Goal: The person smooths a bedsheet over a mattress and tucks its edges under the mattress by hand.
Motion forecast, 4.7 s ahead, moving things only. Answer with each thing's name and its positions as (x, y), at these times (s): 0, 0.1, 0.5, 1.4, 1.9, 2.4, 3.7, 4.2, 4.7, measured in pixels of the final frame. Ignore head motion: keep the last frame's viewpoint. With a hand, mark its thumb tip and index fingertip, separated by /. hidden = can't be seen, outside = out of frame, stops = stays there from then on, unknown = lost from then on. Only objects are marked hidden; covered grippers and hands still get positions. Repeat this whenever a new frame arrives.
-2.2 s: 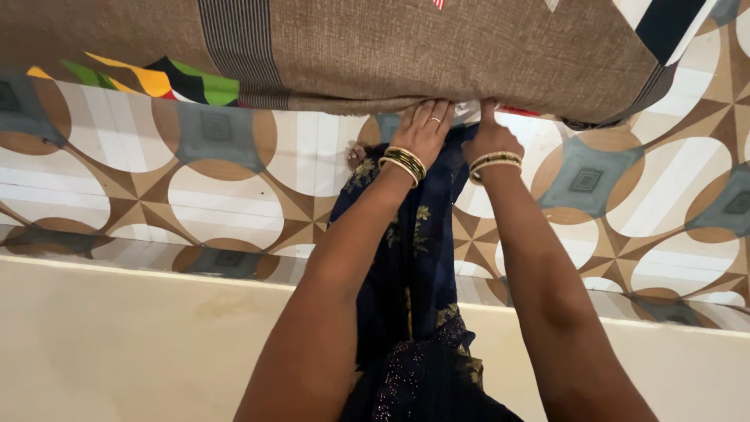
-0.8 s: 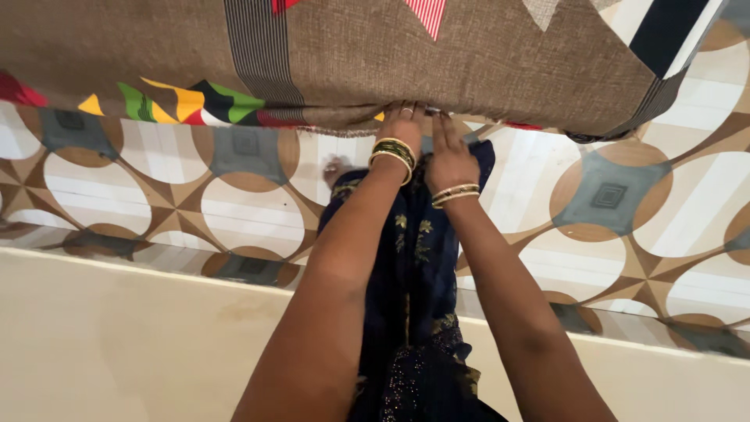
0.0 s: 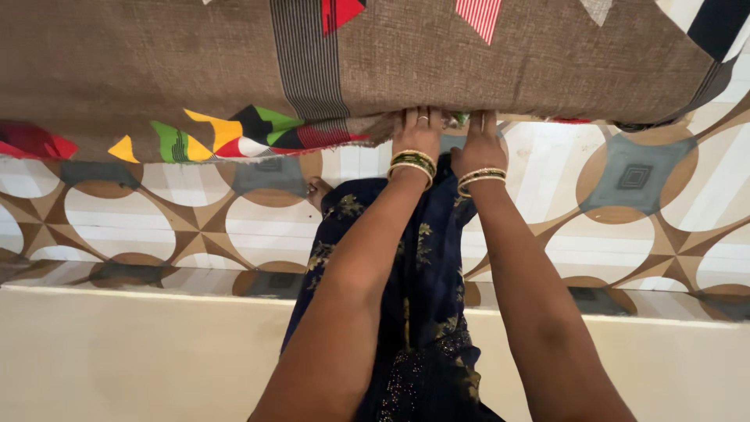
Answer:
brown bedsheet with colorful geometric pattern: (363, 64) (364, 62) (357, 59) (341, 64) (338, 64) (323, 67) (298, 74) (304, 69) (303, 65)
left hand: (433, 126)/(432, 106) (433, 122)/(433, 111) (429, 128)/(438, 106) (404, 112)/(407, 117) (372, 160)/(380, 128) (378, 116)/(380, 108) (363, 118)/(365, 102) (362, 122)/(364, 106) (354, 117)/(366, 107)
right hand: (456, 152)/(480, 107) (448, 158)/(469, 115) (431, 145)/(444, 107) (400, 156)/(416, 117) (401, 150)/(417, 107) (385, 170)/(402, 127) (356, 153)/(369, 108) (366, 157)/(379, 109) (385, 147)/(415, 101)

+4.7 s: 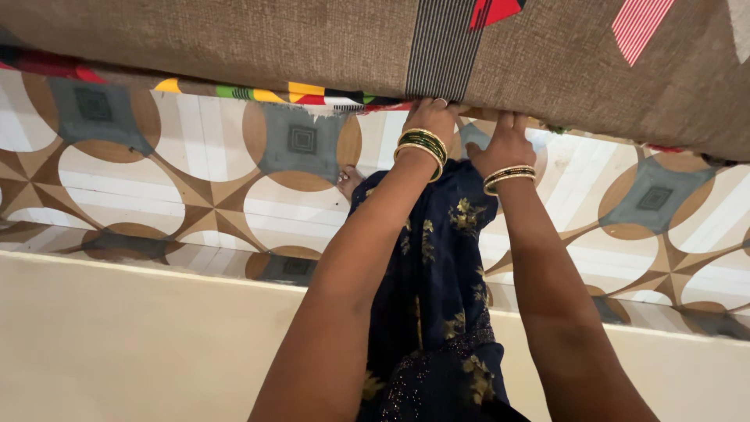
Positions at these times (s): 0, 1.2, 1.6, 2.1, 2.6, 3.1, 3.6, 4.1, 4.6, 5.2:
brown bedsheet with colorful geometric pattern: (398, 54) (360, 45) (349, 42) (342, 36) (344, 22) (295, 11) outside (233, 4) (208, 15) (197, 24)
left hand: (446, 117)/(457, 108) (396, 124)/(403, 92) (396, 123)/(405, 97) (364, 108)/(364, 88) (348, 146)/(351, 108) (337, 119)/(339, 95) (317, 130)/(337, 98) (283, 122)/(289, 92) (276, 114)/(284, 83) (269, 130)/(276, 90)
right hand: (470, 151)/(512, 109) (414, 157)/(449, 106) (402, 143)/(430, 96) (387, 152)/(407, 104) (372, 137)/(378, 97) (365, 147)/(378, 99) (320, 128)/(354, 89) (311, 137)/(360, 93) (299, 125)/(310, 90) (284, 120)/(309, 77)

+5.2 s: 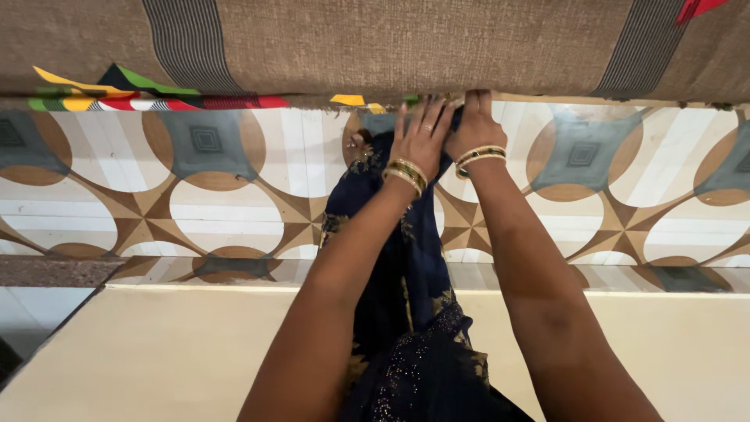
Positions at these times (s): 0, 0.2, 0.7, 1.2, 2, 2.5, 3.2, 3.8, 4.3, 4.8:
brown bedsheet with colorful geometric pattern: (369, 50) (372, 54) (360, 55) (310, 59) (269, 46) (258, 50) (260, 50) (255, 47) (235, 49) (213, 53)
left hand: (434, 141)/(448, 102) (422, 143)/(428, 105) (425, 112)/(429, 89) (384, 128)/(398, 96) (353, 130)/(357, 97) (358, 108)/(359, 90) (331, 117)/(332, 90) (289, 120)/(289, 96) (280, 94)/(283, 97) (258, 135)/(259, 99)
right hand: (448, 129)/(474, 86) (438, 130)/(469, 90) (432, 138)/(454, 92) (419, 138)/(452, 87) (390, 130)/(412, 90) (365, 136)/(384, 95) (350, 143)/(378, 96) (336, 132)/(347, 86) (292, 146)/(304, 104) (289, 124)/(293, 83)

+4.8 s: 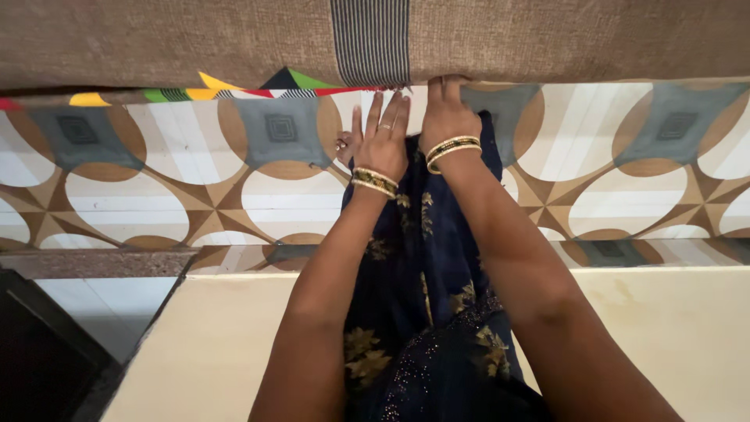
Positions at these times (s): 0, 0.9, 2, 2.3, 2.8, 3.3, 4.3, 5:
brown bedsheet with colorful geometric pattern: (357, 46) (352, 38) outside outside outside outside outside outside
left hand: (398, 133)/(404, 95) (460, 98)/(458, 60) outside outside outside outside outside outside
right hand: (430, 119)/(438, 75) (395, 127)/(412, 88) outside outside outside outside outside outside

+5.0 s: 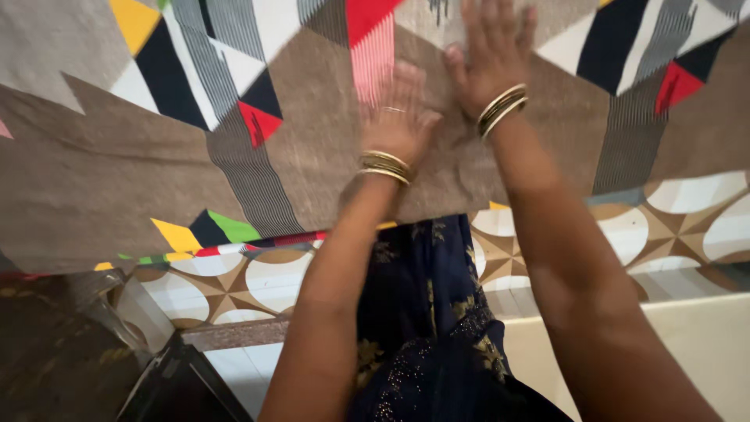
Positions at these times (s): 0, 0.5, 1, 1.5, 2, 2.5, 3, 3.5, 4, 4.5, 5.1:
brown bedsheet with colorful geometric pattern: (340, 117) (371, 153) (351, 163) (337, 163) (325, 162) (317, 159) (316, 152) (343, 153) (406, 138) (425, 122) (472, 123)
left hand: (423, 118)/(394, 70) (235, 184)/(191, 172) (384, 232)/(379, 215) (402, 227)/(399, 209) (401, 230)/(401, 209) (407, 233)/(407, 210) (406, 223)/(407, 205) (440, 235)/(447, 211) (502, 219)/(512, 195) (507, 213)/(502, 194) (588, 215)/(601, 195)
right hand: (447, 61)/(460, 10) (552, 179)/(592, 162) (432, 254)/(440, 227) (435, 217)/(439, 201) (420, 245)/(428, 215) (418, 208)/(424, 200) (462, 222)/(479, 200) (460, 217)/(474, 196) (536, 211)/(548, 183) (527, 204)/(538, 183) (618, 202)/(634, 176)

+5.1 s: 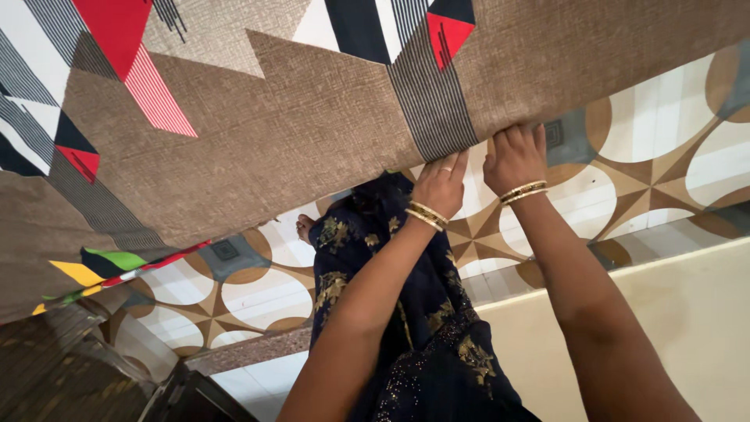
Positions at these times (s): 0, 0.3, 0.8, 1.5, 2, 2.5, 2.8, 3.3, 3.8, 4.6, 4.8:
brown bedsheet with colorful geometric pattern: (305, 111) (296, 116) (247, 146) (205, 175) (184, 185) (169, 191) (124, 206) (71, 197) outside (1, 149) outside
left hand: (454, 179)/(460, 155) (463, 162)/(463, 136) (332, 209)/(334, 188) (276, 224)/(274, 213) (216, 266)/(205, 249) (227, 243)/(228, 237) (128, 273)/(130, 266) (21, 219)/outside outside (11, 240)/outside (17, 237)/outside
right hand: (488, 159)/(497, 128) (480, 147)/(496, 119) (366, 224)/(366, 188) (305, 218)/(310, 198) (266, 210)/(284, 204) (231, 253)/(228, 230) (222, 150)/(239, 125) (108, 266)/(78, 238) outside outside outside

